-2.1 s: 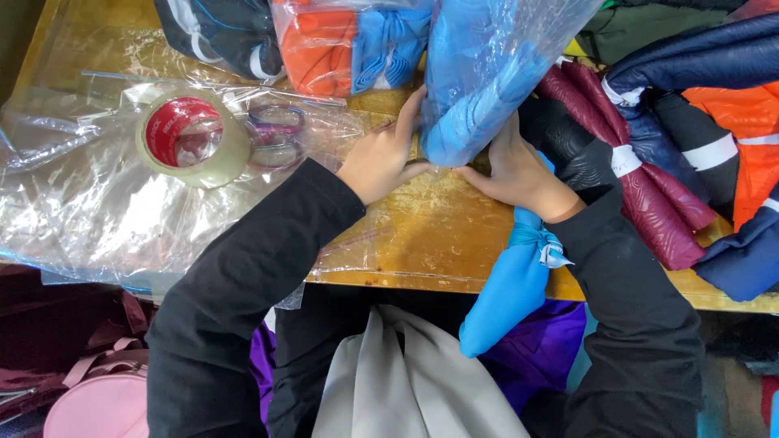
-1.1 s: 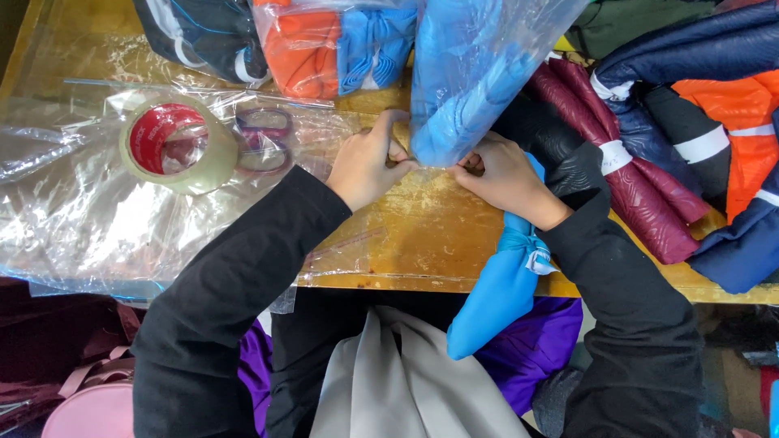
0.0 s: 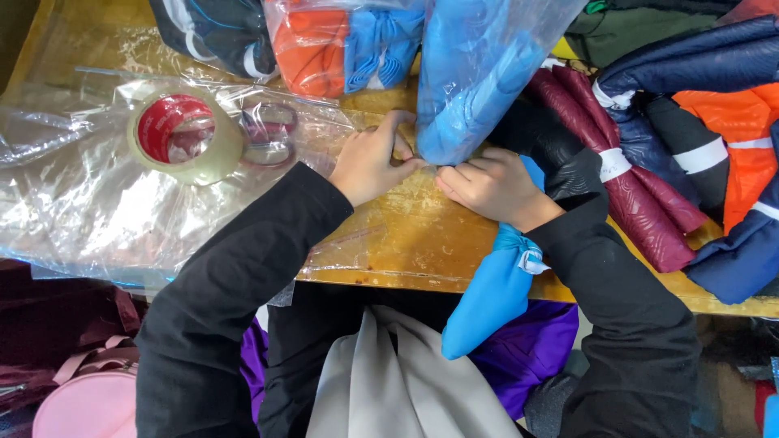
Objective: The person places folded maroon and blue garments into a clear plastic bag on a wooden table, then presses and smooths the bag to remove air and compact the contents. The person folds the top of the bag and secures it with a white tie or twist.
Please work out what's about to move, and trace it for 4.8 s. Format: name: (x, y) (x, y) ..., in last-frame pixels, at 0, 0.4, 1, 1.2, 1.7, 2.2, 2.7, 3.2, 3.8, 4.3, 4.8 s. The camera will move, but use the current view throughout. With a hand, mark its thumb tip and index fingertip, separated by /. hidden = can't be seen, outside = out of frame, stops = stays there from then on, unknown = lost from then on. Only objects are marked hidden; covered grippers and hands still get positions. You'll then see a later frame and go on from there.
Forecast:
clear plastic bag with folded garments: (482, 71) (488, 57) (489, 58) (488, 58) (486, 57) (477, 64) (473, 66) (477, 66) (492, 56) stops
left hand: (420, 166)/(413, 123) (416, 163)/(413, 124) (423, 164)/(409, 125) (421, 160)/(409, 125) (423, 160)/(411, 82) (440, 164)/(434, 96) (437, 161)/(431, 95) (437, 167)/(434, 104) (444, 151)/(441, 104) (447, 170)/(439, 104) (442, 171)/(435, 101)
right hand: (440, 174)/(452, 176) (438, 178)/(456, 179) (439, 179)/(448, 177) (440, 177)/(454, 179) (448, 169)/(462, 181) (433, 178)/(469, 164) (440, 167)/(464, 152) (447, 177)/(457, 167) (231, 130)/(232, 109) (195, 99)/(193, 101) (193, 106)/(193, 106)

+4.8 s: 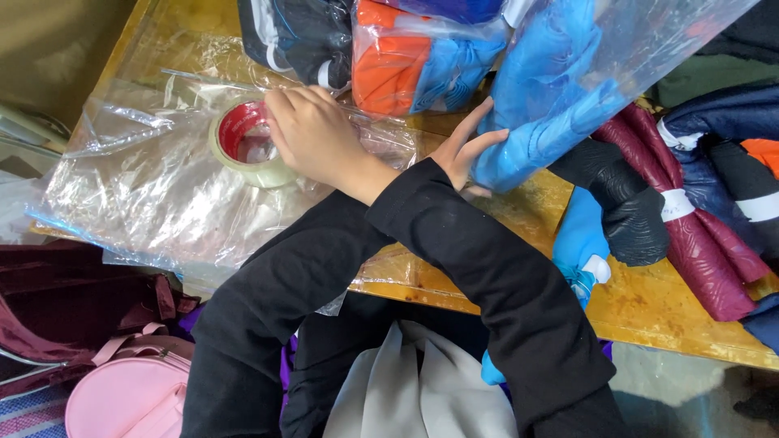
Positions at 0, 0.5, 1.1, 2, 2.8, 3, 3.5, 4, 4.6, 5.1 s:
clear plastic bag with folded garments: (566, 88) (569, 92) (571, 101) (555, 104) (558, 103) (561, 101) (562, 98) (560, 97) (560, 94) (555, 99)
left hand: (499, 198)/(502, 131) (491, 180)/(509, 130) (484, 189)/(507, 132) (485, 199)/(504, 126) (504, 190)/(509, 129) (505, 190)/(508, 130) (503, 190)/(509, 130) (492, 186)/(509, 127) (494, 189)/(501, 119) (496, 187)/(491, 115)
right hand: (271, 117)/(270, 117) (306, 165)/(317, 168) (504, 223)/(492, 211) (510, 213)/(493, 193) (506, 194)/(527, 205) (507, 192)/(536, 214) (509, 189)/(541, 214) (514, 187)/(531, 195) (506, 205)/(535, 197) (498, 201)/(524, 195)

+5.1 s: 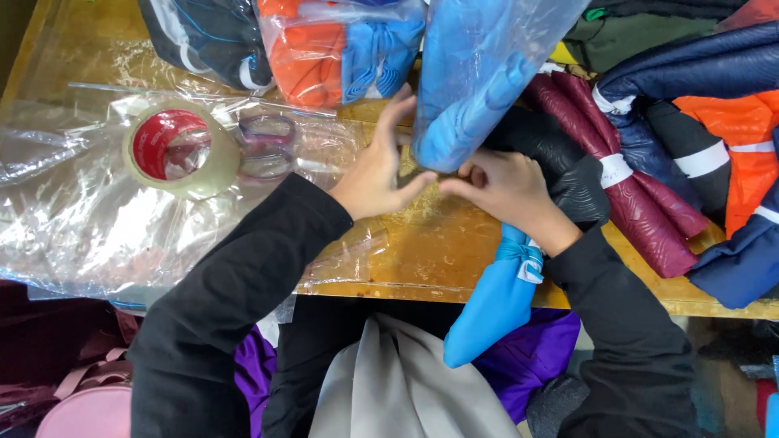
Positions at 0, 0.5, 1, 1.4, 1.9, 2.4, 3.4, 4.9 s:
clear plastic bag with folded garments: (482, 75) (534, 80) (509, 119) (486, 88) (471, 106) (447, 174) (447, 198) (436, 210)
folded maroon garment with white tie: hidden (461, 48) (407, 163) (408, 134) (391, 111) (396, 139) (419, 155) (409, 160)
left hand: (434, 172)/(416, 99) (427, 179)/(430, 109) (441, 213)/(441, 199) (437, 187)/(414, 114) (418, 146)/(407, 111) (415, 161)/(406, 162) (451, 131)/(423, 135) (425, 102)/(408, 109)
right hand: (440, 186)/(466, 177) (447, 162)/(481, 112) (507, 163)/(541, 99) (450, 162)/(542, 85) (500, 157)/(510, 94) (625, 138)/(585, 146) (471, 206)/(481, 188) (482, 204)/(464, 172)

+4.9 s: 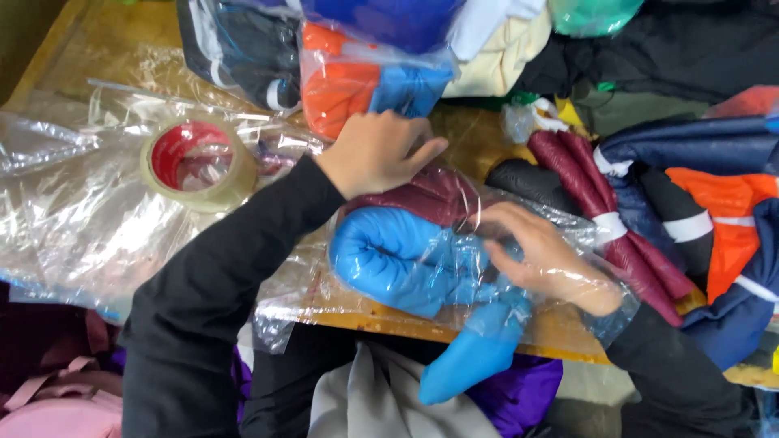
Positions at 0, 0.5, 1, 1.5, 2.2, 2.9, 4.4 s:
clear plastic bag with folded garments: (441, 246) (443, 244) (441, 241) (441, 239) (443, 229) stops
folded maroon garment with white tie: (420, 195) (417, 188) (405, 182) (400, 179) (404, 175) (401, 172) (405, 176)
left hand: (442, 144)/(423, 147) (394, 110)/(410, 98) (362, 135)/(374, 133) (351, 127)/(367, 121) (360, 147)/(370, 128) (357, 151)/(365, 117) (368, 160)/(373, 124)
right hand: (485, 245)/(471, 213) (469, 229)/(465, 215) (456, 218)/(451, 182) (469, 212)/(455, 186) (454, 208)/(443, 168) (448, 206)/(445, 180) (451, 213)/(457, 204)

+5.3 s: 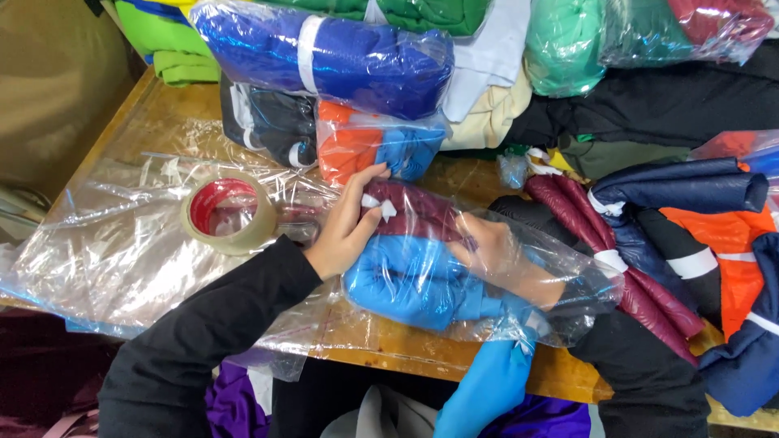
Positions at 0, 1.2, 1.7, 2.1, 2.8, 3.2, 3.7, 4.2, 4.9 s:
clear plastic bag with folded garments: (443, 262) (439, 264) (440, 266) (439, 263) (438, 267) (436, 265) (443, 262) (453, 252) (461, 255)
folded maroon garment with white tie: (411, 212) (404, 210) (405, 215) (411, 213) (408, 215) (403, 214) (406, 215) (428, 198) (428, 198)
left hand: (377, 207)/(383, 165) (372, 201)/(374, 165) (374, 205)/(378, 174) (372, 205)/(376, 173) (371, 203)/(374, 175) (371, 202)/(374, 174) (370, 207)/(378, 173) (397, 218)/(413, 185) (433, 269)/(444, 206)
right hand: (449, 242)/(458, 238) (444, 244)/(452, 238) (441, 253)/(440, 240) (446, 251)/(443, 235) (443, 256)/(448, 239) (449, 257)/(451, 237) (449, 254)/(455, 240) (454, 233)/(461, 210) (468, 238)/(465, 220)

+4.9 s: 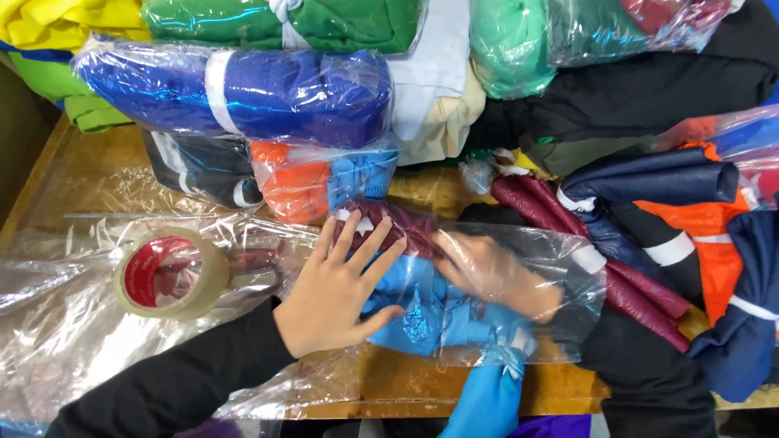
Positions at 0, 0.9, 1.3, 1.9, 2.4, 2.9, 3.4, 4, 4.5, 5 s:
clear plastic bag with folded garments: (432, 286) (436, 277) (459, 213) (428, 188) (440, 201) (465, 251) (455, 295) (424, 263) (422, 264) (412, 270)
folded maroon garment with white tie: (389, 229) (388, 232) (474, 284) (458, 250) (469, 266) (452, 334) (398, 245) (365, 233) (377, 226) (375, 230)
left hand: (403, 311)/(405, 241) (437, 317)/(453, 294) (367, 222)/(384, 176) (384, 207)/(371, 175) (392, 210)/(387, 205) (400, 262)/(395, 254) (457, 404)/(471, 330) (428, 343)/(420, 250) (415, 319)/(385, 220) (398, 325)/(379, 232)
right hand: (439, 260)/(434, 243) (645, 219)/(621, 240) (643, 167)/(596, 127) (506, 238)/(484, 151) (499, 202)/(490, 182) (560, 280)/(505, 210) (603, 273)/(555, 195) (583, 233)/(569, 215) (563, 214)/(550, 187) (565, 289)/(521, 284)

